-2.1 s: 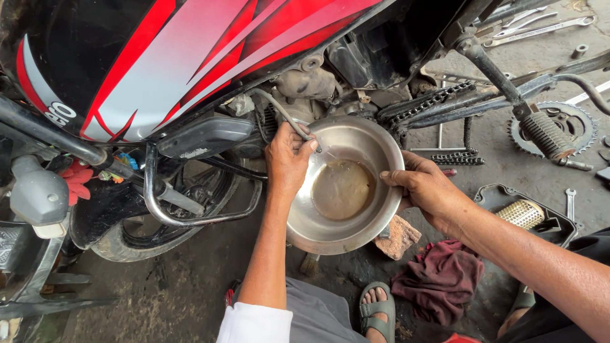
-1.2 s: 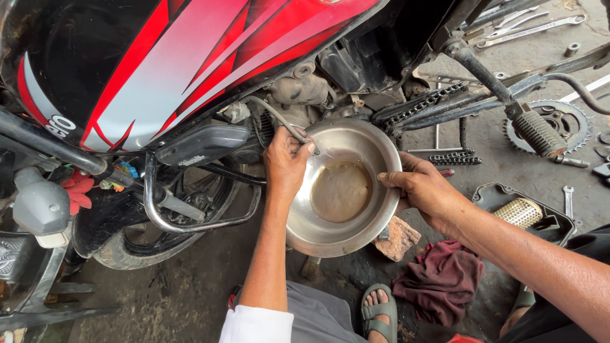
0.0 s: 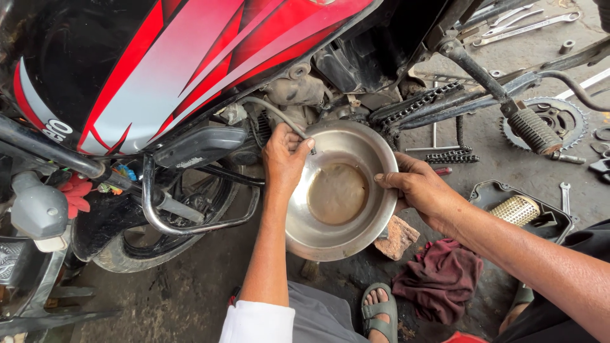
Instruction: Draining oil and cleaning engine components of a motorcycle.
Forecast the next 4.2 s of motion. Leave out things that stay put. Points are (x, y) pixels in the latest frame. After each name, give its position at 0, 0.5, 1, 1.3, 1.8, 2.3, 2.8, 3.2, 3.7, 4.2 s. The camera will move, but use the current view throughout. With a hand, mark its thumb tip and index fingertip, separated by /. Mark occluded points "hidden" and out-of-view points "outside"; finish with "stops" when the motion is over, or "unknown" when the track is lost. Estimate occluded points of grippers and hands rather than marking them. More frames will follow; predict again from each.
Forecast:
stainless steel bowl: (336, 191) (337, 195) (353, 199) (419, 194) (473, 202) (432, 185) (419, 184) (422, 186) (433, 195) (440, 182)
left hand: (312, 141)/(302, 133) (312, 136)/(302, 130) (296, 140)/(285, 129) (286, 155)/(273, 148) (332, 144)/(315, 131) (372, 206)/(360, 198) (402, 240)/(392, 227) (410, 245)/(399, 233) (407, 250)/(399, 237) (318, 239)/(304, 214)
right hand: (380, 176)/(373, 161) (379, 179)/(372, 161) (409, 186)/(402, 167) (480, 183)/(471, 163) (527, 195)/(524, 179) (471, 193)/(474, 186) (454, 196)/(462, 190) (454, 198)/(463, 192) (472, 203)/(483, 195) (479, 200)/(494, 198)

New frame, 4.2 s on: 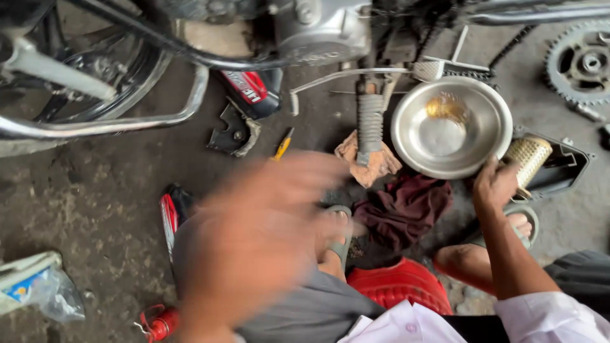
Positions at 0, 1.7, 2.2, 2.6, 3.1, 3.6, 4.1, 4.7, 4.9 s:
stainless steel bowl: (451, 128) (445, 122) (468, 126) (582, 136) outside outside stops
yellow-handled paintbrush: (280, 152) hidden (450, 212) (467, 227) (445, 219) (431, 228) (428, 224) (394, 217) (392, 217)
red-handled screwdriver: (426, 95) (426, 95) (426, 95) (426, 95) (426, 95) (426, 95) (426, 95) (424, 122) (423, 130)
right hand: (487, 159)/(502, 160) (450, 160)/(451, 169) (476, 169)/(475, 167) (554, 180)/(553, 182) (603, 202)/(603, 204) (602, 202)/(599, 204) (607, 179)/outside (443, 106)/(443, 85) (439, 111)/(441, 106)

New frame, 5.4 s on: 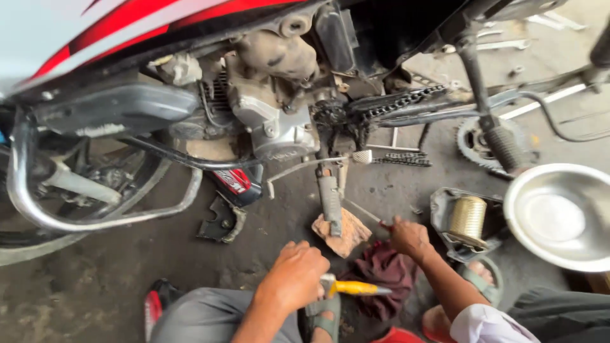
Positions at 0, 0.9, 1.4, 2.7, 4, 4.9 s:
red-handled screwdriver: (376, 218) (455, 221) (410, 191) (350, 207) (344, 199) (352, 202)
right hand: (393, 234)/(399, 227) (496, 261)/(495, 238) (444, 221)/(442, 194) (362, 269)/(372, 219) (344, 225)/(340, 208) (350, 234)/(345, 217)

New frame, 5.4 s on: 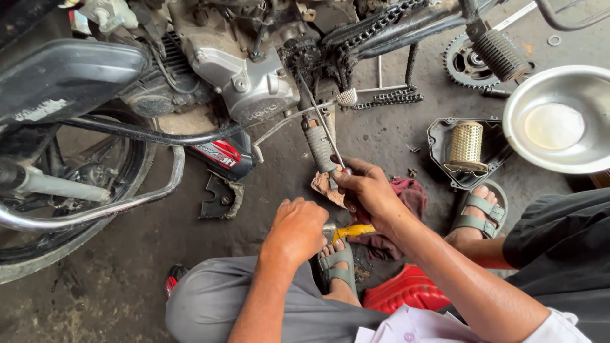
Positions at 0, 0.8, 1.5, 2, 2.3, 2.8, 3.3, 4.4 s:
right hand: (337, 175)/(330, 160) (334, 164)/(326, 174) (343, 173)/(333, 181) (340, 168)/(329, 176) (338, 166)/(327, 176) (340, 165)/(327, 172) (334, 162)/(323, 171) (335, 166)/(327, 176)

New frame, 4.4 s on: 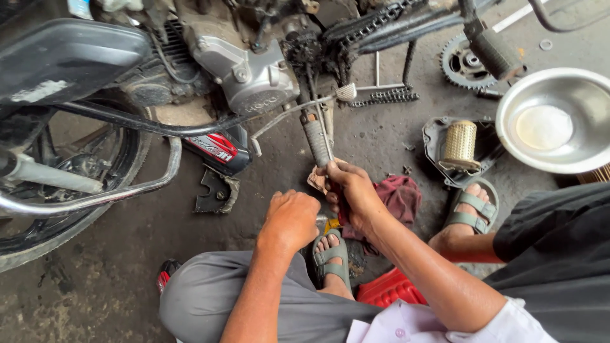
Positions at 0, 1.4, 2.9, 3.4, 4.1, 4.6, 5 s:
red-handled screwdriver: (324, 135) (328, 134) (329, 131) (327, 133) (319, 135) (336, 131) (335, 131)
right hand: (330, 163)/(322, 174) (332, 160)/(321, 171) (332, 155)/(320, 168) (330, 157)/(317, 169) (329, 134)/(305, 143) (337, 143)/(325, 154) (337, 153)/(324, 166)

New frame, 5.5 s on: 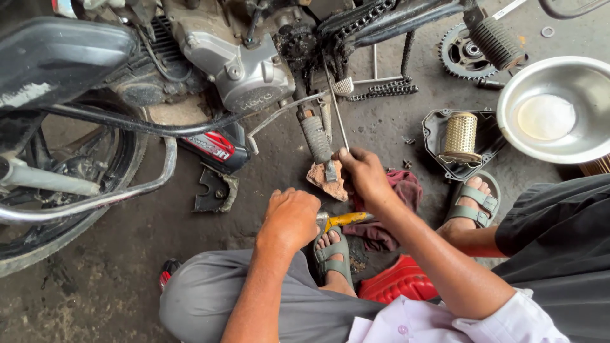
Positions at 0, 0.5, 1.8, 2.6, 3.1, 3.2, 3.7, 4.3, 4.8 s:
red-handled screwdriver: (341, 127) (335, 123) (342, 133) (339, 130) (332, 135) (328, 139) (332, 128) (330, 133) (329, 135)
right hand: (341, 149)/(333, 160) (338, 155)/(336, 166) (344, 155)/(332, 167) (340, 147)/(328, 161) (340, 157)/(324, 171) (336, 159)/(320, 173) (343, 148)/(333, 161) (339, 153)/(328, 165) (336, 157)/(327, 168)

